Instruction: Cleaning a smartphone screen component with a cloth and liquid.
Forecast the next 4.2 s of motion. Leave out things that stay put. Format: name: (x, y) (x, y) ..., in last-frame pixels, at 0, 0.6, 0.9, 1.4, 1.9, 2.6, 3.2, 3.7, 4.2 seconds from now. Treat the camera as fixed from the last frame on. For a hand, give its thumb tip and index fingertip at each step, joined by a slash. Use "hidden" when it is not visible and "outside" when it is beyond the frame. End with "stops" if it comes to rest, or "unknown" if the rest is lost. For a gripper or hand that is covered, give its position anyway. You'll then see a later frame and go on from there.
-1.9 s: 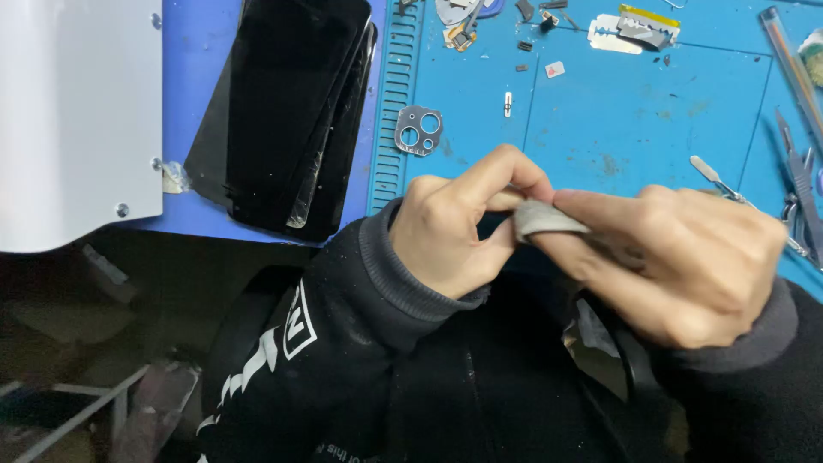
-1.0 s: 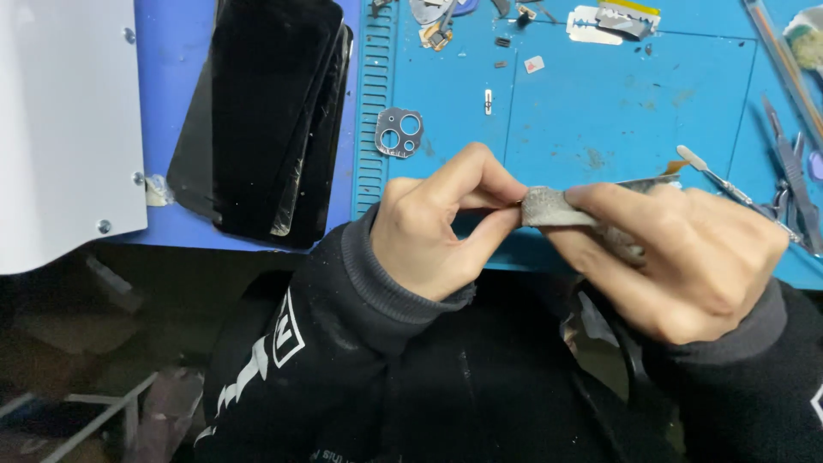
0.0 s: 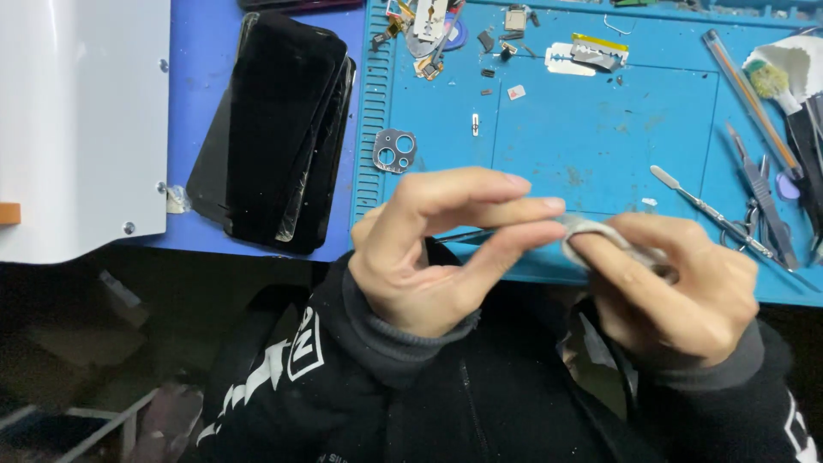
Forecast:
black phone display panel with orange flex cable: (514, 229) (514, 219) (513, 221) (512, 235) (492, 242) (525, 231) (536, 227) (528, 225) (535, 226)
stained grey cleaning rag: (611, 240) (593, 250) (603, 229) (608, 250) (550, 250) (646, 245) (666, 238) (673, 228) (623, 243)
left hand: (544, 228)/(500, 189) (543, 223)/(518, 207) (541, 221)/(513, 215) (545, 241)/(535, 217) (533, 233)/(546, 210) (564, 241)/(553, 228) (559, 239)/(552, 218) (545, 232)/(525, 219) (555, 236)/(545, 213)
right hand: (596, 245)/(584, 233) (580, 252)/(570, 239) (580, 235)/(579, 216) (615, 266)/(579, 248) (565, 265)/(535, 254) (640, 287)/(615, 243) (656, 277)/(645, 234) (671, 272)/(635, 226) (639, 256)/(604, 236)

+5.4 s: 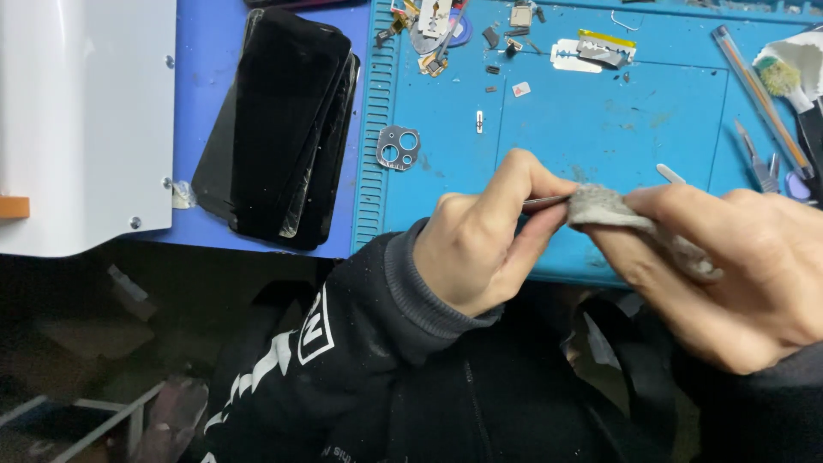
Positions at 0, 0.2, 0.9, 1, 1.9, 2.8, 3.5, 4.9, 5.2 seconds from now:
black phone display panel with orange flex cable: (543, 203) (542, 203) (542, 202) (543, 200) (532, 205) (531, 205) (532, 210) (540, 208) (506, 204)
stained grey cleaning rag: (624, 216) (639, 215) (633, 214) (629, 212) (610, 217) (609, 216) (617, 222) (725, 217) (566, 214)
left hand: (560, 211)/(550, 195) (566, 211)/(554, 190) (563, 208)/(546, 192) (563, 207)/(555, 184) (549, 208)/(542, 185) (550, 207)/(541, 188) (548, 212)/(529, 195) (552, 211)/(522, 206) (530, 214)/(517, 194)
right hand: (636, 228)/(598, 209) (630, 243)/(630, 197) (643, 227)/(607, 205) (643, 222)/(600, 206) (619, 234)/(589, 209) (599, 243)/(587, 207) (646, 223)/(585, 202) (687, 269)/(662, 224) (560, 237)/(561, 203)

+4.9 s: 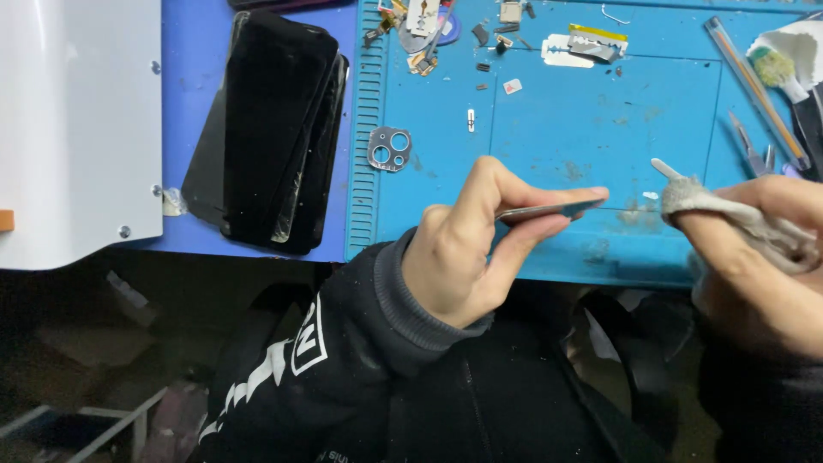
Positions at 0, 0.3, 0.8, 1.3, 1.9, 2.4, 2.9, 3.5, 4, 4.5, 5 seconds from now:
black phone display panel with orange flex cable: (540, 211) (506, 207) (557, 234) (553, 226) (567, 233) (557, 232) (547, 231) (560, 229) (556, 232) (562, 233) (563, 230)
stained grey cleaning rag: (730, 216) (567, 217) (664, 199) (728, 218) (648, 236) (651, 255) (607, 249) (643, 254) (639, 251) (648, 248) (647, 249)
left hand: (552, 214)/(522, 209) (530, 217)/(517, 196) (581, 250)/(563, 140) (532, 235)/(535, 214) (579, 237)/(576, 217) (582, 236)/(580, 225) (565, 233)/(570, 216) (575, 238)/(567, 218) (573, 242)/(567, 224) (575, 241)/(569, 223) (574, 237)/(574, 227)
right hand: (692, 269)/(666, 224) (562, 240)/(562, 205) (626, 217)/(626, 192) (696, 236)/(703, 217) (615, 230)/(622, 214) (661, 279)/(632, 250) (619, 269)/(589, 246) (666, 312)/(610, 267) (672, 301)/(610, 254) (659, 286)/(624, 257) (675, 303)/(617, 252)

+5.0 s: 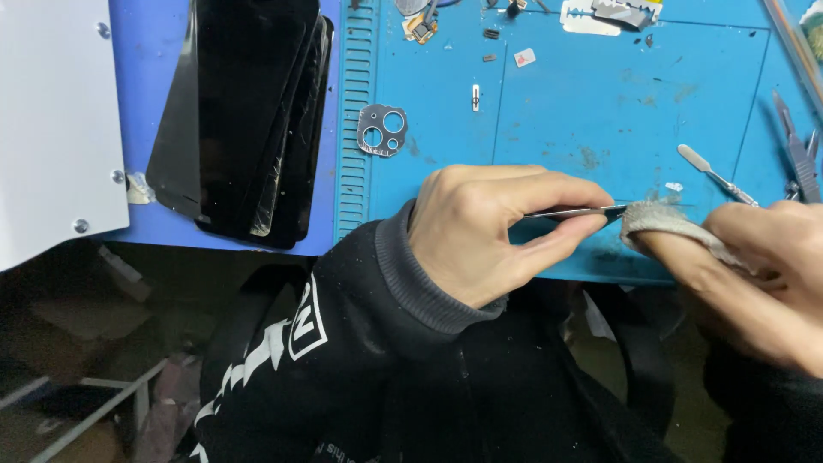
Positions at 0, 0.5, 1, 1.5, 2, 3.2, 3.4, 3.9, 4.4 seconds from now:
black phone display panel with orange flex cable: (581, 212) (575, 212) (574, 211) (576, 213) (576, 213) (591, 190) (575, 203) (553, 185) (508, 173)
stained grey cleaning rag: (671, 226) (631, 229) (640, 224) (668, 217) (715, 215) (735, 247) (709, 272) (682, 269) outside
left hand: (595, 222)/(595, 209) (581, 220)/(606, 204) (585, 219)/(606, 199) (598, 220)/(610, 199) (600, 221)/(610, 172) (546, 197)/(550, 118) (527, 171)/(525, 83) (574, 169)/(647, 138) (563, 174)/(582, 112)
right hand: (699, 286)/(636, 229) (654, 262)/(602, 232) (649, 259)/(619, 224) (681, 267)/(639, 242) (711, 279)/(669, 241) (697, 194)/(685, 189) (660, 234)/(660, 237) (653, 221)/(647, 215) outside

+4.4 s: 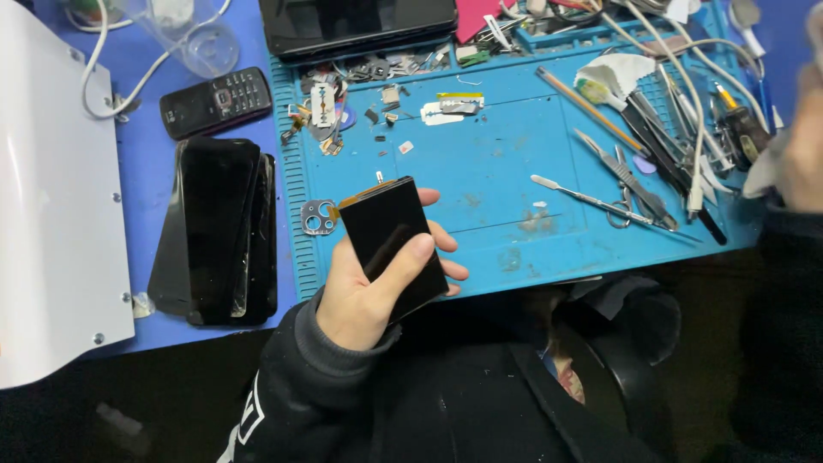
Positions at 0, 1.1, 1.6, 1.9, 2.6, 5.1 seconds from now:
black phone display panel with orange flex cable: (392, 247) (500, 193) (435, 248) (436, 247) (515, 203) (473, 227)
stained grey cleaning rag: (778, 161) (695, 132) stops
left hand: (421, 238)/(431, 197) (435, 274)/(441, 219) (459, 288)/(423, 192) (478, 311)/(424, 193) (415, 262)/(400, 176) (407, 462)/outside
right hand: (744, 121)/(750, 101) (536, 222)/(531, 195) (494, 256)/(486, 229) (496, 264)/(484, 244) (564, 190)/(561, 149) unknown

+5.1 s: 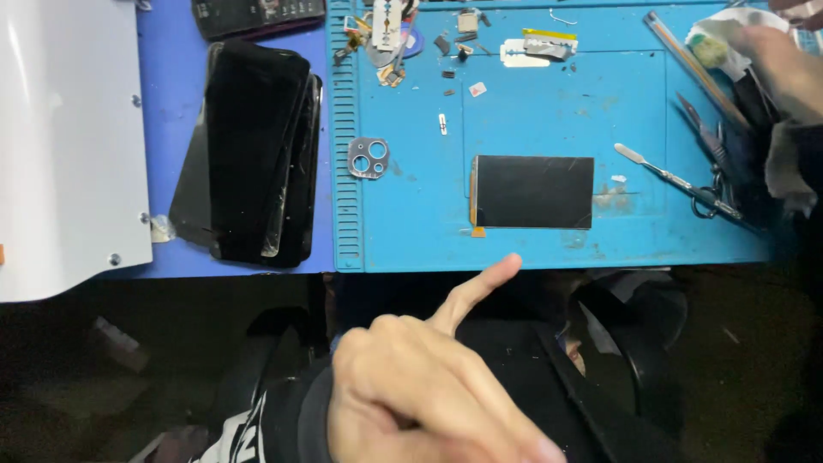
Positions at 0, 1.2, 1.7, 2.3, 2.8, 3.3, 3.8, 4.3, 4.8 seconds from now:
stained grey cleaning rag: (791, 167) (791, 167) (791, 167) (791, 167) (743, 222) (657, 320) (360, 347) (360, 300) (360, 287)
left hand: (456, 411)/(454, 445) (403, 335)/(417, 290) unknown

